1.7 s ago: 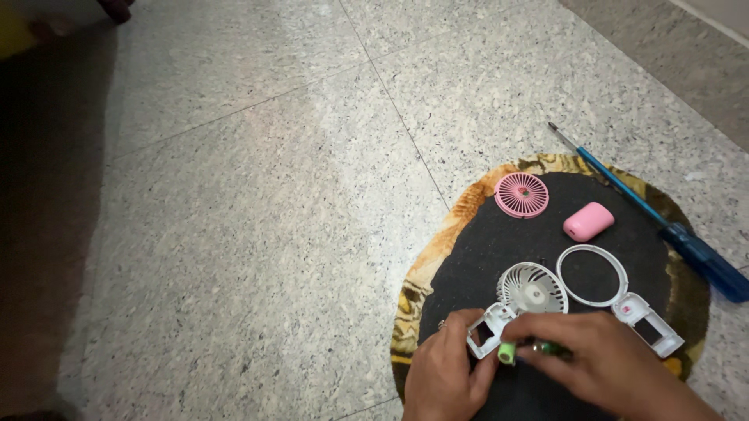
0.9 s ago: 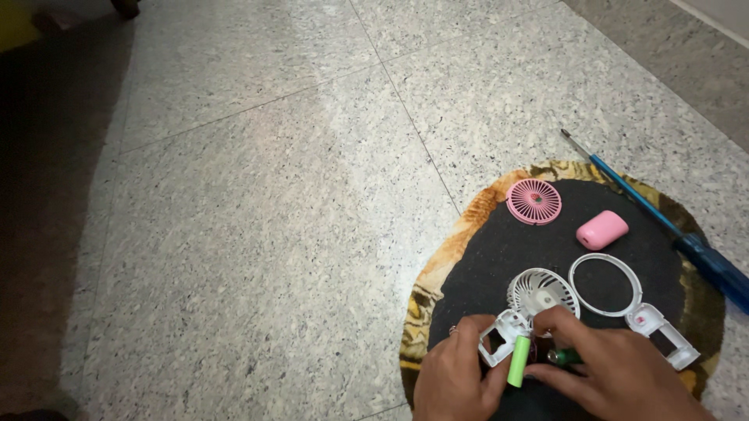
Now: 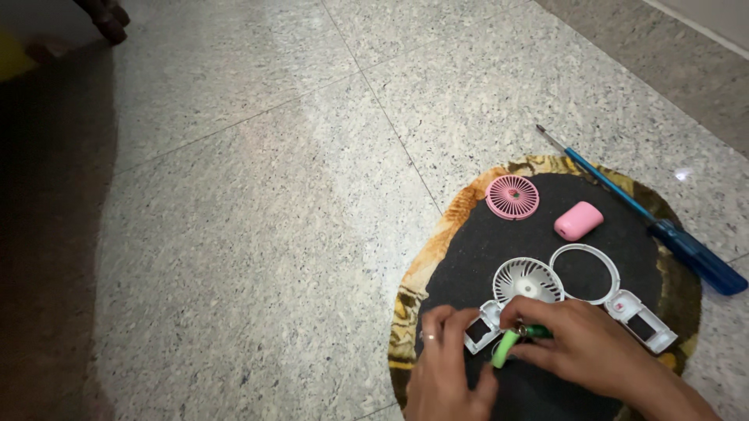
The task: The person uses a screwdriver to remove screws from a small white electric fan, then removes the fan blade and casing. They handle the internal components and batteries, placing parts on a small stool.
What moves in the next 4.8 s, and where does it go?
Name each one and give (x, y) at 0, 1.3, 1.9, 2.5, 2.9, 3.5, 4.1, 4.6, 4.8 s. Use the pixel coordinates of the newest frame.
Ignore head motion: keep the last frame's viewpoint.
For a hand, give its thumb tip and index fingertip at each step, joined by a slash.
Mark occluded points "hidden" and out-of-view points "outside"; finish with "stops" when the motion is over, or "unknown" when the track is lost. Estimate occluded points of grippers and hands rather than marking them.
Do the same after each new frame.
green screwdriver: (536, 332) (573, 286) (607, 293) (562, 281) (566, 282) (550, 284) (538, 280) stops
white fan body with blades: (516, 296) (515, 299) (531, 322) (522, 304) (519, 301) (518, 300) stops
light green battery: (504, 349) (498, 348) (517, 378) (504, 357) (503, 354) (502, 355) (500, 352) stops
left hand: (489, 368)/(473, 317) (505, 358)/(492, 343) (495, 381)/(497, 377) (507, 356)/(498, 347) (507, 356)/(498, 341) (510, 353)/(497, 344) (506, 352)/(495, 343) (504, 348)/(492, 343) (503, 348)/(489, 345)
right hand: (510, 354)/(504, 325) (603, 238)/(569, 256) (600, 283)/(600, 257) (606, 237)/(572, 256) (586, 246)/(572, 260) (560, 260)/(555, 267) (543, 254)/(536, 247) (546, 250)/(534, 244) (565, 250)/(542, 246)

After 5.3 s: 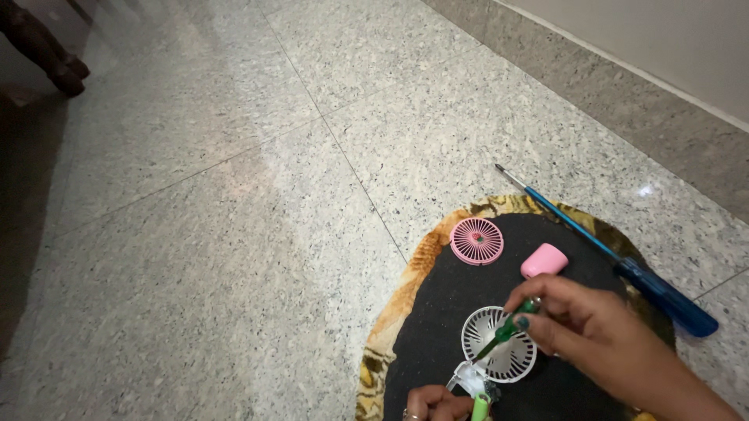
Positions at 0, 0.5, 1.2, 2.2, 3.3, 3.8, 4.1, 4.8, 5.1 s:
right hand: (528, 326)/(522, 307) (523, 306)/(524, 301) (505, 317)/(500, 299) (481, 343)/(489, 314) (486, 342)/(501, 321) stops

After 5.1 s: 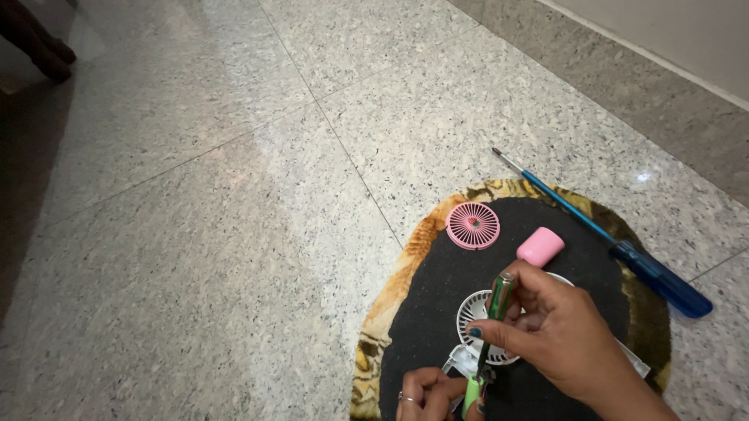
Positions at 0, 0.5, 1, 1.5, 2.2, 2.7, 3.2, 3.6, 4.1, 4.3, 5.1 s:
green screwdriver: (494, 318) (494, 318) (546, 324) (551, 406) outside outside outside outside outside outside outside
white fan body with blades: (477, 337) (477, 338) (484, 331) (487, 337) (487, 347) (485, 351) stops
light green battery: (472, 393) (471, 393) (462, 359) (472, 383) (472, 386) (470, 389) stops
left hand: (475, 397)/(465, 388) (474, 397)/(464, 385) (466, 372)/(458, 366) (462, 371)/(469, 376) (464, 370)/(464, 385) (467, 372)/(462, 391) stops
right hand: (474, 325)/(492, 308) (480, 326)/(496, 305) (537, 335)/(547, 317) outside/(541, 394) outside outside outside outside outside outside outside

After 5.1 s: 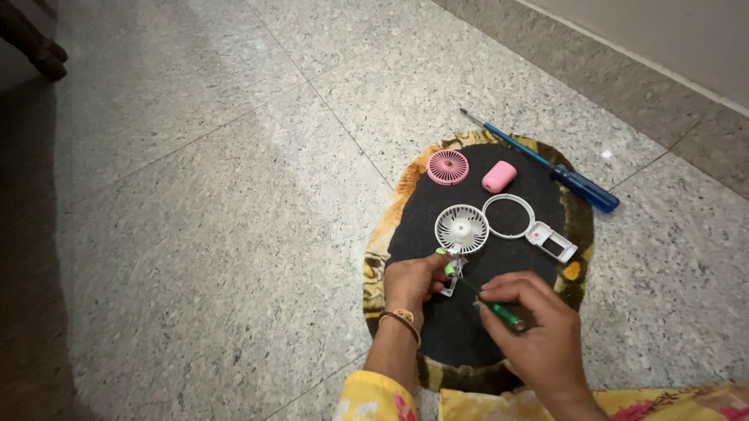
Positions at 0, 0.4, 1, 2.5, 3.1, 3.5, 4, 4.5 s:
green screwdriver: (490, 304) (490, 303) (490, 303) (510, 242) (500, 215) stops
light green battery: (451, 269) (451, 269) (451, 269) (445, 255) stops
left hand: (448, 255)/(444, 270) (448, 255)/(444, 271) (449, 256)/(445, 270) (448, 263)/(439, 255) (445, 259)/(442, 245) stops
right hand: (483, 309)/(488, 299) (482, 309)/(486, 299) (482, 308)/(486, 298) (509, 246)/(512, 234) (500, 217)/(503, 208) stops

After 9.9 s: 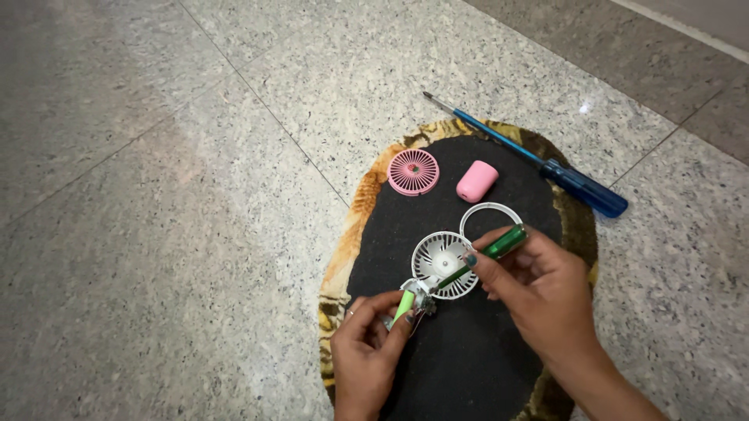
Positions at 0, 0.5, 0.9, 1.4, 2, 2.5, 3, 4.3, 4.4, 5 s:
green screwdriver: (481, 257) (475, 262) (475, 261) (478, 259) (504, 234) (527, 217) (502, 257) (485, 255) (485, 256) (495, 264)
white fan body with blades: (439, 274) (440, 274) (441, 275) (440, 276) (447, 277) (452, 282) (445, 279) (432, 269) stops
light green battery: (404, 308) (395, 301) (391, 299) (392, 297) (391, 290) (394, 284) (393, 287) (414, 305) (412, 306) (405, 310)
left hand: (410, 318)/(404, 296) (403, 309)/(396, 288) (396, 308)/(392, 288) (394, 304)/(390, 281) (396, 300)/(391, 281) (395, 293)/(392, 277) (397, 294)/(393, 283) (417, 322)/(410, 301) (415, 324)/(410, 301) (406, 330)/(404, 304)
right hand: (475, 261)/(479, 247) (469, 266)/(473, 252) (468, 264)/(474, 252) (473, 262)/(477, 250) (489, 243)/(472, 235) (512, 236)/(507, 245) (479, 276)/(509, 271) (471, 265)/(475, 276) (472, 263)/(473, 275) (490, 253)/(469, 268)

